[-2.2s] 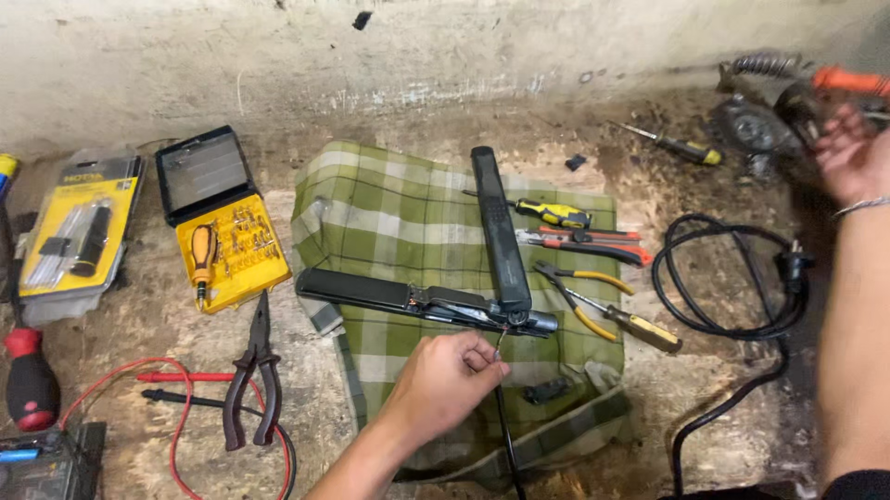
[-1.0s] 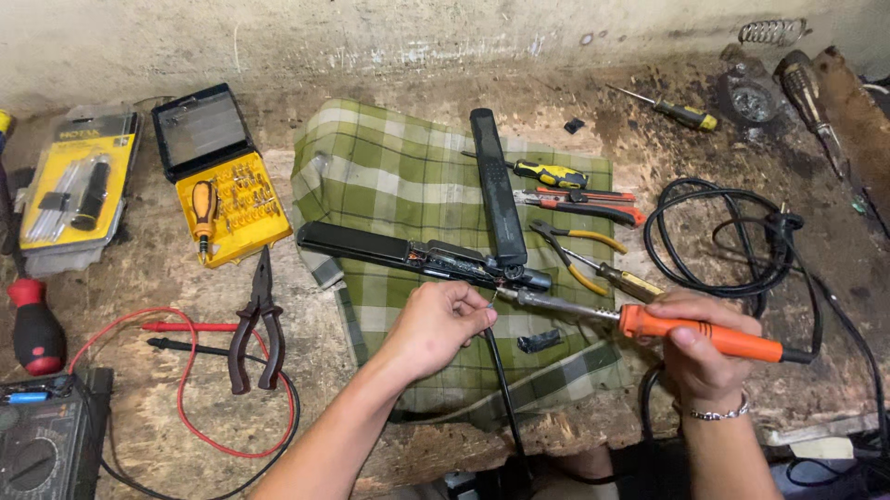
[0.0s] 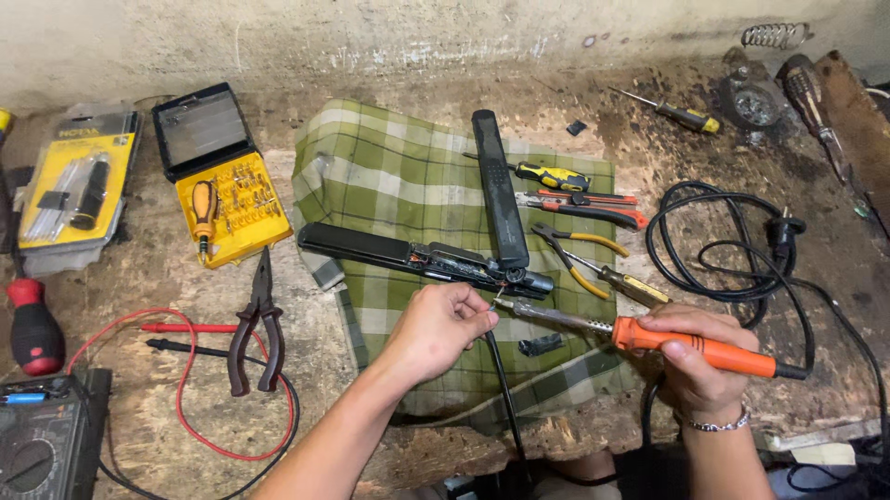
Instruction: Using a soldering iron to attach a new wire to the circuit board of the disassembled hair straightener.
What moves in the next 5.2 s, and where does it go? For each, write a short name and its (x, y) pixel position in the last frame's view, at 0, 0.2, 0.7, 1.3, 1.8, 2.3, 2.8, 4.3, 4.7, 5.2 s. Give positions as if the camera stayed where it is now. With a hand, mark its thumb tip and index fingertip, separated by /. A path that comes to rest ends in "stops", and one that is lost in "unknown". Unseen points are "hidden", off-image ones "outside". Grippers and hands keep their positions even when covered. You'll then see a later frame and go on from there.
orange soldering iron: (656, 339) (658, 338) (657, 337) (659, 340) (658, 341) (656, 341) (653, 343) (637, 348) stops
right hand: (665, 345)/(652, 323) (669, 347)/(654, 322) (671, 345)/(657, 321) (676, 349)/(661, 324) (670, 348)/(656, 326) (669, 348)/(653, 326) (663, 353)/(651, 331) (641, 359)/(630, 338) (647, 359)/(636, 338) (652, 362)/(638, 338)

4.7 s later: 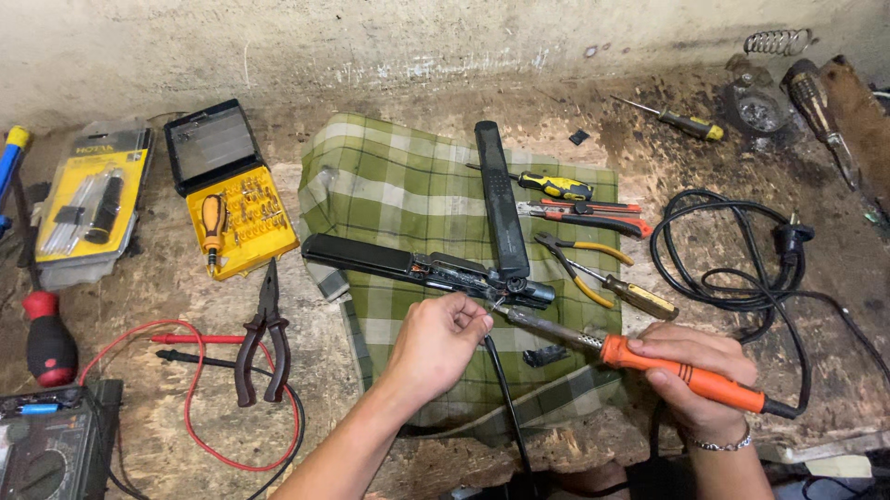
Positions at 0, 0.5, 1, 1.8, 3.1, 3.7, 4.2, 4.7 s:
orange soldering iron: (644, 358) (646, 360) (646, 359) (654, 365) outside (860, 74) stops
black power cord with plug: (729, 304) (728, 304) (727, 303) (729, 303) (752, 299) (759, 297) (786, 393) (731, 485)
left hand: (490, 321)/(489, 325) (486, 320)/(485, 328) (486, 319)/(485, 328) (488, 321)/(486, 325) (519, 366)/(514, 367) (530, 370)/(522, 372) (514, 425)/(545, 418) (418, 495)/outside
right hand: (651, 369)/(639, 348) (656, 373)/(642, 348) (655, 372)/(641, 347) (665, 377)/(648, 352) outside (816, 115)/(786, 120) (535, 439)/(528, 445) outside/(440, 490)

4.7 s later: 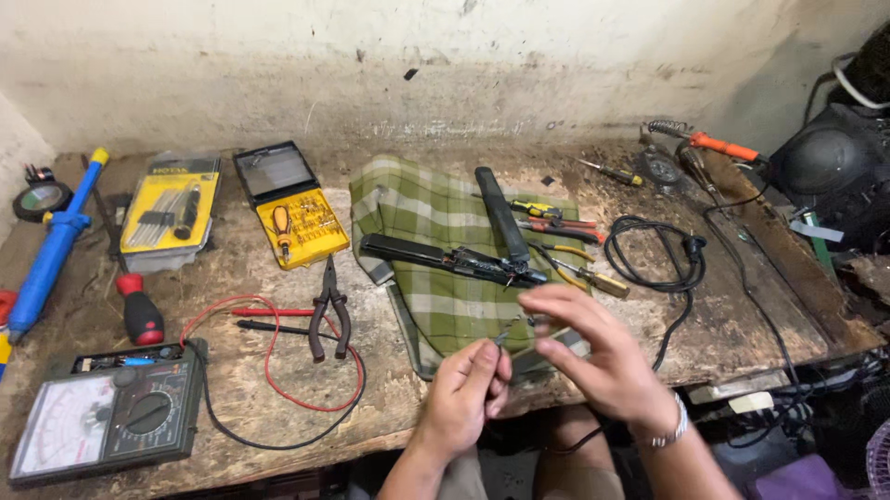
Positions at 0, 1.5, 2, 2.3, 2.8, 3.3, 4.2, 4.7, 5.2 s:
black power cord with plug: (665, 289) (727, 281) (694, 295) (689, 292) (668, 286) (575, 244) (482, 319) (497, 311) (497, 304)
red multimeter probe: (271, 312) (271, 312) (271, 312) (271, 312) (271, 312) (271, 312) (267, 289) (274, 298) (302, 349)
black multimeter probe: (270, 328) (270, 328) (270, 328) (270, 328) (270, 328) (270, 328) (270, 328) (270, 328) (300, 342)
left hand: (494, 347)/(506, 378) (566, 353)/(562, 361) (470, 321)/(475, 320) (444, 323)/(454, 329) (437, 398)/(431, 386) (264, 461)/(268, 449) (273, 409)/(284, 403) (272, 412)/(284, 422) (275, 404)/(288, 409)
right hand: (539, 345)/(524, 304) (563, 358)/(566, 361) (510, 330)/(502, 335) (547, 319)/(540, 302) (692, 258)/(696, 258) (590, 261)/(591, 235) (284, 311)/(282, 308) (260, 306)/(290, 293) (308, 371)/(331, 355)

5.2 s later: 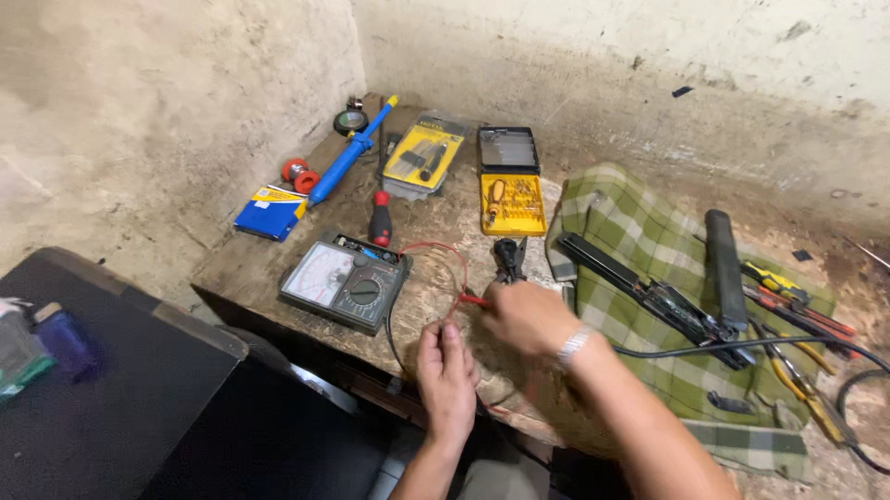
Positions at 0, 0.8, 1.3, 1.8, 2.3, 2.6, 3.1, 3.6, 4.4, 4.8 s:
black power cord with plug: (695, 349) (686, 348) (697, 348) (702, 350) (729, 348) (723, 351) (714, 349) stops
red multimeter probe: (477, 300) (521, 346) (528, 248) (540, 295) (563, 276) (554, 277) (567, 279) (564, 288) (553, 292) (539, 337)
black multimeter probe: (470, 294) (508, 336) (511, 340) (529, 347) (531, 348) (531, 351) (534, 350) (533, 350) (535, 350) (525, 331)
left hand: (451, 329)/(459, 339) (489, 303)/(492, 313) (483, 306)/(488, 307) (505, 304)/(509, 306) (509, 301)/(515, 307) (513, 309)/(518, 308) (517, 310)/(519, 309) stops
right hand: (481, 318)/(502, 315) (519, 359)/(514, 336) (499, 258)/(519, 261) (518, 306)/(527, 301) (565, 283)/(557, 271) (526, 273)/(527, 286) (539, 278)/(544, 284) (540, 279)/(552, 278) (526, 283)/(543, 283) (531, 346)/(530, 322)

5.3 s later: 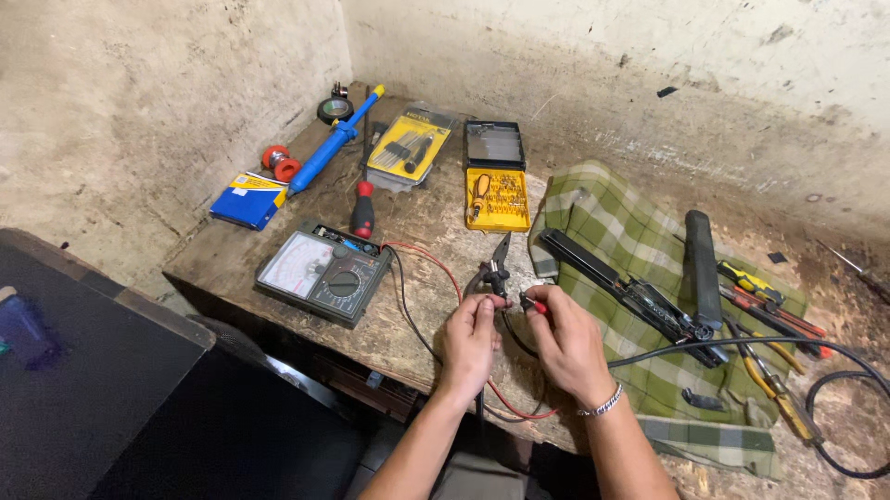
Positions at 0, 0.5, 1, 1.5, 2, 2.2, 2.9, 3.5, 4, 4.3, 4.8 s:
black power cord with plug: (695, 344) (700, 344) (716, 342) (695, 342) (691, 344) (699, 344) (703, 346) (706, 344) (711, 347) (709, 345) (695, 348)
red multimeter probe: (538, 306) (537, 314) (555, 269) hidden hidden hidden (537, 305) (542, 304) (543, 250) hidden hidden
black multimeter probe: (524, 301) (521, 313) (543, 337) (537, 338) (530, 335) (537, 335) (523, 321) (523, 318) (535, 326) stops
left hand: (485, 301)/(505, 302) (499, 308)/(516, 304) (500, 312)/(516, 312) (509, 308)/(523, 311) (493, 308)/(510, 313) (495, 310)/(512, 312) (498, 313)/(510, 305) (501, 309)/(513, 298) (502, 307)/(514, 304) stops
right hand: (532, 313)/(528, 296) (530, 316)/(520, 307) (566, 266)/(547, 273) (520, 276)/(519, 289) (541, 264)/(541, 272) (542, 263)/(546, 267) (520, 319)/(513, 307) (522, 316)/(515, 308) (532, 256)/(536, 256) (506, 258)/(516, 272) (520, 265)/(534, 279)

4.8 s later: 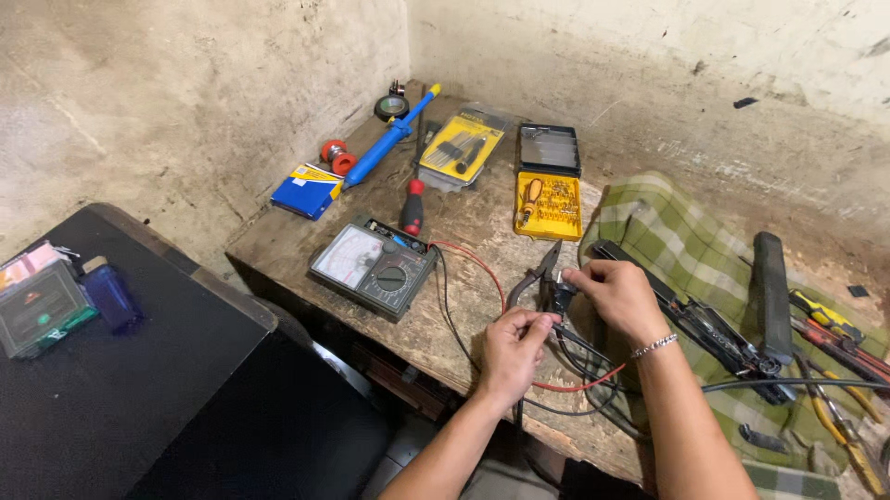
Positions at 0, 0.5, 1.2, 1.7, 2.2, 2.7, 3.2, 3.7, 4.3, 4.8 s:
black power cord with plug: (758, 382) (763, 383) (773, 385) (879, 387) outside outside outside stops
red multimeter probe: hidden hidden (624, 270) (600, 311) (609, 311) (617, 312) stops
black multimeter probe: (580, 342) (581, 343) (575, 345) (557, 335) (574, 303) (583, 316) stops
left hand: (547, 318)/(557, 318) (545, 320)/(557, 321) (543, 316)/(555, 320) (545, 318)/(555, 318) (548, 322)/(548, 300) (592, 386)/(591, 356) outside (726, 328)/(725, 320) (723, 330)/(732, 314) (719, 332)/(725, 321)
right hand: (567, 275)/(581, 291) (598, 261)/(603, 277) (600, 256)/(614, 267) (593, 312)/(594, 300) (601, 316)/(623, 287) (606, 419)/(608, 407) (812, 385)/(809, 374) (782, 376)/(784, 373) (773, 366)/(782, 365) (777, 361)/(784, 365)

